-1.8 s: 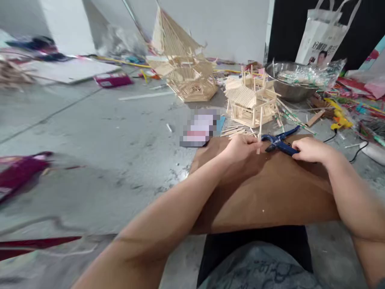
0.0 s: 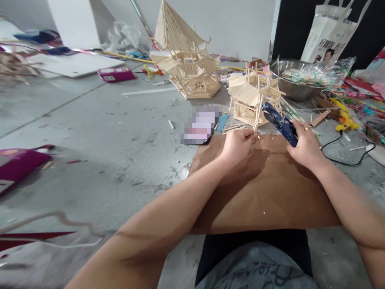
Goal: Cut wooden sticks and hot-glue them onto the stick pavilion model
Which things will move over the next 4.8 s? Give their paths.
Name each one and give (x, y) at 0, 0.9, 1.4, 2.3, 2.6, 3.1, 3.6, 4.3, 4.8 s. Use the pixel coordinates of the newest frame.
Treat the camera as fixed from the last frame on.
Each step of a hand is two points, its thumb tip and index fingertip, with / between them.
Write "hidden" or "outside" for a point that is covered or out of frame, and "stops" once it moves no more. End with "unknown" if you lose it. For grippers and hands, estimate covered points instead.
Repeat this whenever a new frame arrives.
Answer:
blue pipe cutter: (280, 124) (271, 134) (271, 134) (270, 134) (271, 134) (269, 134) (271, 133) stops
thin wooden sticks: (258, 117) (264, 124) (266, 122) (267, 122) (266, 123) (267, 121) (274, 118) stops
left hand: (256, 136)/(256, 144) (255, 133)/(253, 142) (256, 134)/(254, 139) (256, 132)/(254, 133) (252, 130)/(253, 133) (257, 132)/(259, 135) (265, 129)/(260, 137) (263, 131)/(263, 138) (261, 130)/(260, 136)
right hand: (290, 142)/(290, 120) (284, 149)/(280, 130) (285, 148)/(281, 133) (280, 149)/(281, 139) (283, 149)/(282, 136) (280, 151)/(278, 138) (279, 150)/(276, 132) (281, 152)/(275, 128) (281, 153)/(276, 125)

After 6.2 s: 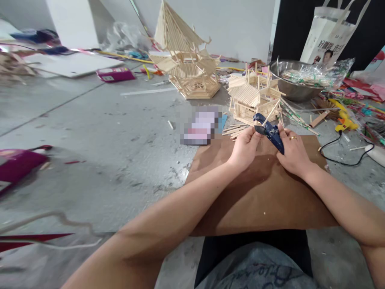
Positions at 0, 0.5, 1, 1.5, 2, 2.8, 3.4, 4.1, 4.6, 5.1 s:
blue pipe cutter: (270, 132) (269, 135) (270, 135) (270, 135) (270, 135) (270, 135) (270, 135) (270, 140) (278, 153) (278, 153)
thin wooden sticks: (267, 119) (270, 123) (273, 124) (273, 124) (273, 123) (272, 124) (271, 122) (266, 127) (267, 138) (268, 137)
left hand: (262, 129)/(262, 136) (260, 130)/(258, 137) (259, 132)/(262, 137) (260, 132)/(261, 138) (259, 133)/(260, 138) (259, 133)/(260, 138) (261, 130)/(259, 139) (258, 134)/(258, 142) (261, 147)/(257, 150) (261, 148)/(257, 150)
right hand: (278, 150)/(278, 126) (277, 152)/(274, 127) (279, 152)/(274, 129) (280, 151)/(274, 129) (279, 151)/(274, 129) (280, 152)/(274, 129) (280, 152)/(275, 136) (276, 155)/(277, 152) (283, 165)/(288, 170) (283, 165)/(287, 171)

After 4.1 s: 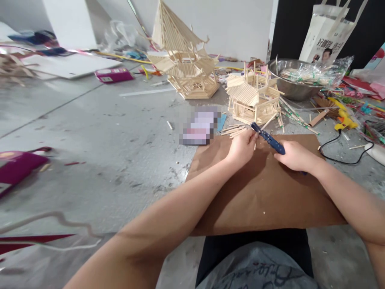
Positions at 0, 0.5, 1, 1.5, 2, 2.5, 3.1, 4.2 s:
blue pipe cutter: (269, 139) (278, 152) (278, 152) (278, 153) (275, 144) (272, 139) (271, 134) (283, 133)
thin wooden sticks: (265, 126) (266, 137) (267, 136) (267, 136) (267, 129) (266, 124) (265, 119) (276, 133)
left hand: (257, 134)/(257, 142) (260, 146)/(257, 149) (260, 147)/(256, 150) (261, 147)/(257, 150) (259, 136)/(258, 138) (257, 134)/(257, 135) (257, 129)/(256, 137) (264, 140)/(261, 147)
right hand: (276, 154)/(276, 151) (283, 164)/(287, 169) (283, 164)/(287, 170) (283, 165)/(287, 170) (282, 163)/(281, 161) (282, 157)/(279, 154) (282, 154)/(271, 130) (279, 142)/(283, 142)

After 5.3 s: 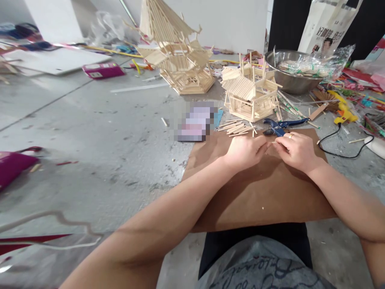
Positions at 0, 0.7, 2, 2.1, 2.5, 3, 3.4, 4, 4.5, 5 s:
thin wooden sticks: (270, 143) (271, 143) (273, 148) (273, 151) (270, 144) (270, 147) stops
left hand: (269, 144)/(259, 150) (270, 144)/(259, 151) (272, 152)/(270, 155) (273, 155)/(271, 158) (271, 150)/(270, 153) (270, 153)/(268, 156) (273, 153)/(269, 155) (271, 154)/(270, 157) (270, 153)/(269, 157) (270, 153)/(264, 160)
right hand: (275, 144)/(278, 146) (275, 143)/(278, 147) (280, 146)/(269, 128) (279, 147)/(267, 130) (279, 136)/(275, 134) (273, 143)/(271, 137) (272, 143)/(267, 144) (271, 147)/(266, 146) (270, 147)/(265, 148) (270, 148)/(268, 150)

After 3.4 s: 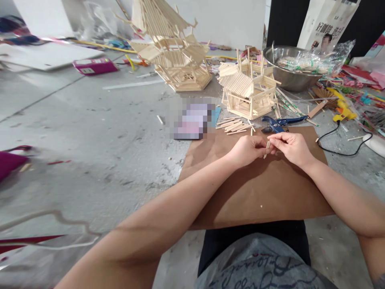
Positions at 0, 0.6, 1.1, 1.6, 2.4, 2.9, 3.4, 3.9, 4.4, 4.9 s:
blue pipe cutter: (279, 124) (279, 124) (279, 124) (279, 124) (279, 124) (279, 125) (282, 119) (291, 103) (294, 108) (279, 118)
thin wooden sticks: (267, 148) (267, 147) (267, 147) (267, 147) (271, 143) (261, 136) (257, 132) (256, 130) (265, 136) (254, 123)
left hand: (271, 151)/(267, 153) (270, 152)/(268, 155) (269, 151)/(267, 155) (269, 151)/(262, 158) (274, 149)/(276, 152) (268, 138)/(266, 143) (266, 133)/(264, 137) (263, 132)/(263, 138) (271, 143)/(273, 146) (251, 129)/(249, 140)
right hand: (270, 140)/(265, 141) (269, 145)/(265, 144) (269, 145)/(264, 146) (268, 146)/(267, 148) (269, 141)/(271, 144) (281, 136)/(283, 132) (289, 129)/(292, 129) (289, 126)/(296, 133) (289, 139)/(279, 121) (286, 138)/(285, 121)

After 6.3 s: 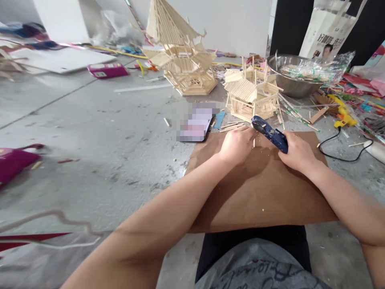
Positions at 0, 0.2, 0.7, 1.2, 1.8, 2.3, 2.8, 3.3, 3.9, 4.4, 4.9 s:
thin wooden sticks: (258, 130) (258, 130) (258, 130) (257, 128) (259, 130) (261, 131) (265, 132) (264, 132) (264, 138) (265, 136) (265, 134)
left hand: (255, 133)/(256, 136) (255, 133)/(256, 136) (254, 134)/(256, 137) (254, 131)/(256, 134) (258, 130)/(261, 135) (260, 131)/(259, 139) (267, 134)/(264, 143) (266, 136)/(262, 142) (265, 142)/(252, 145) (268, 139)/(256, 145) (266, 137)/(257, 143)
right hand: (282, 149)/(280, 137) (281, 149)/(280, 137) (279, 148)/(280, 138) (282, 147)/(282, 136) (279, 152)/(277, 138) (281, 154)/(277, 136) (283, 151)/(274, 130) stops

